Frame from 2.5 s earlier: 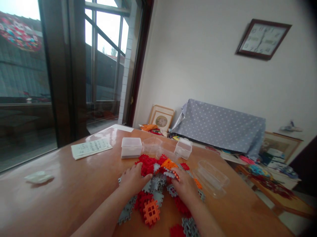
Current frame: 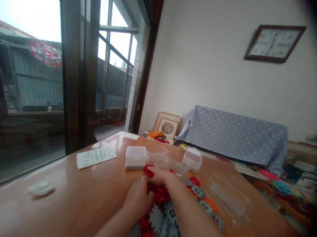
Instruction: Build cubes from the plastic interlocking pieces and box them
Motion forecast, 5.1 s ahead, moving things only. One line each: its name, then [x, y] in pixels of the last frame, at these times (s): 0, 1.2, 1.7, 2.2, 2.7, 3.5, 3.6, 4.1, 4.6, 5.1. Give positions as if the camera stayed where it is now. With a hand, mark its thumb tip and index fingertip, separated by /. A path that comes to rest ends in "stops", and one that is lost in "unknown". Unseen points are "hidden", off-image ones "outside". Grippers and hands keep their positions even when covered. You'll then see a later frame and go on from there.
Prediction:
pile of red, orange and grey interlocking plastic pieces: [162, 205] [181, 218] [178, 218] [176, 221] [172, 223] [166, 214] [164, 214] [166, 208] [165, 210] [171, 215]
left hand: [148, 194]/[150, 183] outside/[172, 194] [164, 194]/[163, 188] [167, 192]/[166, 185] [159, 222]/[156, 184] [158, 184]/[159, 184] [155, 181]/[157, 183] [146, 172]/[154, 178] unknown
right hand: [149, 181]/[148, 175] [212, 201]/[207, 194] [201, 202]/[203, 194] [198, 202]/[192, 188] outside/[201, 230] [188, 207]/[185, 192] [184, 209]/[182, 192] outside [172, 211]/[168, 202] [198, 197]/[202, 188]

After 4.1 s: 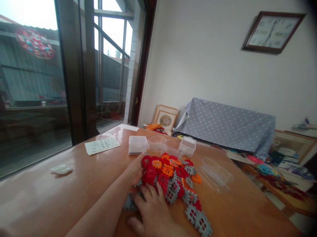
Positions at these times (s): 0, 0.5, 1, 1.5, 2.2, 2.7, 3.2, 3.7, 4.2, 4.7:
pile of red, orange and grey interlocking plastic pieces: [164, 178] [163, 180] [168, 184] [168, 183] [168, 183] [167, 186] [168, 187] [166, 187] [164, 185] [163, 186]
right hand: [129, 224]/[132, 196] [169, 181]/[166, 175] [189, 172]/[193, 166] [174, 171]/[174, 165] [177, 164]/[178, 157] [182, 172]/[180, 172] [179, 175]/[175, 175] [172, 170]/[169, 169] [162, 173]/[166, 159] [171, 168]/[171, 157]

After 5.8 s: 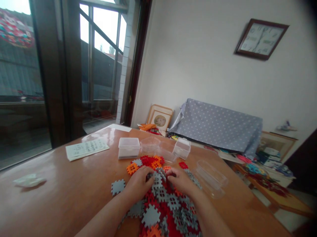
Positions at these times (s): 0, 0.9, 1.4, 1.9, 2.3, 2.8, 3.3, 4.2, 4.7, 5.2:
pile of red, orange and grey interlocking plastic pieces: [159, 195] [163, 194] [156, 189] [157, 186] [162, 188] [162, 187] [160, 185] [158, 188] stops
left hand: [153, 178]/[156, 175] [152, 182]/[155, 171] [144, 166]/[147, 160] [149, 174]/[152, 162] [163, 197]/[160, 169] [155, 195]/[160, 173] [151, 191]/[163, 177] [165, 218]/[170, 189] [165, 216]/[166, 190] [166, 217]/[165, 191]
right hand: [170, 177]/[166, 177] [170, 220]/[174, 187] [158, 236]/[160, 191] [151, 200]/[155, 176] [181, 178]/[180, 172] [180, 176]/[179, 168] [188, 167]/[187, 164] [178, 173]/[180, 166] [172, 169]/[173, 176] [168, 170]/[169, 176]

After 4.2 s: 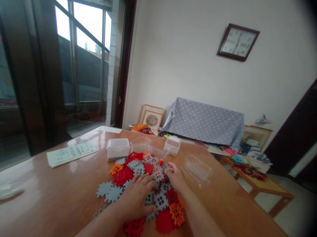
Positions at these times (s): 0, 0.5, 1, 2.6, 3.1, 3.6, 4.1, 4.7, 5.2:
pile of red, orange and grey interlocking plastic pieces: [147, 186] [145, 186] [145, 187] [143, 188] [145, 187] [145, 188] [141, 191] [144, 190] [143, 187]
left hand: [153, 212]/[158, 185] [153, 210]/[153, 187] [154, 211]/[153, 187] [133, 169]/[129, 156] [143, 180]/[140, 166] [143, 179]/[139, 165] [132, 168]/[135, 164] [144, 186]/[142, 170] [137, 169]/[136, 163]
right hand: [167, 169]/[169, 162] [160, 166]/[162, 173] [156, 167]/[157, 173] [159, 160]/[161, 166] [154, 159]/[155, 163] [153, 161]/[154, 161] [149, 161]/[148, 162] [167, 218]/[168, 187] [158, 181]/[159, 171]

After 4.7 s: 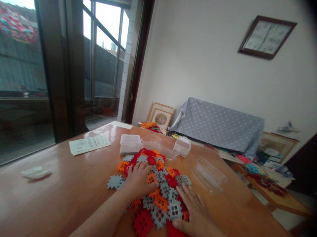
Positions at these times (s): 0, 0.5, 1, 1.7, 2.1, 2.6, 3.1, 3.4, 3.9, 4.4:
pile of red, orange and grey interlocking plastic pieces: [156, 188] [154, 184] [154, 187] [157, 184] [158, 182] [158, 185] [154, 179] [153, 175] [156, 176] [154, 174]
left hand: [156, 184]/[154, 167] [149, 166]/[148, 160] [151, 165]/[150, 160] [160, 180]/[159, 168] [162, 185]/[162, 173] [166, 191]/[165, 176] [167, 213]/[169, 181] [166, 187]/[168, 181] [148, 160]/[149, 159] [151, 166]/[151, 165]
right hand: [178, 219]/[179, 188] [169, 181]/[170, 170] [174, 184]/[174, 173] [186, 184]/[185, 173] [199, 183]/[199, 176] [197, 182]/[197, 176] [174, 216]/[175, 186] [179, 189]/[177, 180] [144, 236]/[140, 203] [176, 189]/[174, 180]

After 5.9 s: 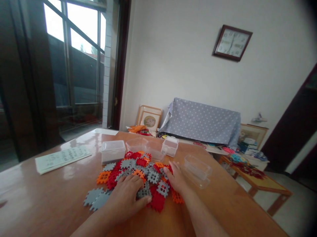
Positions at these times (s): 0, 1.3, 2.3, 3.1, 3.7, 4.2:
pile of red, orange and grey interlocking plastic pieces: [140, 178] [136, 186] [136, 193] [138, 199] [136, 192] [136, 191]
left hand: [148, 198]/[143, 193] [144, 198]/[144, 188] [138, 189]/[141, 175] [141, 178]/[144, 169] [152, 187]/[156, 179] [152, 181]/[154, 178]
right hand: [166, 169]/[170, 164] [159, 178]/[158, 186] [164, 178]/[161, 172] [168, 184]/[165, 187] [166, 180]/[169, 169] [163, 182]/[164, 181]

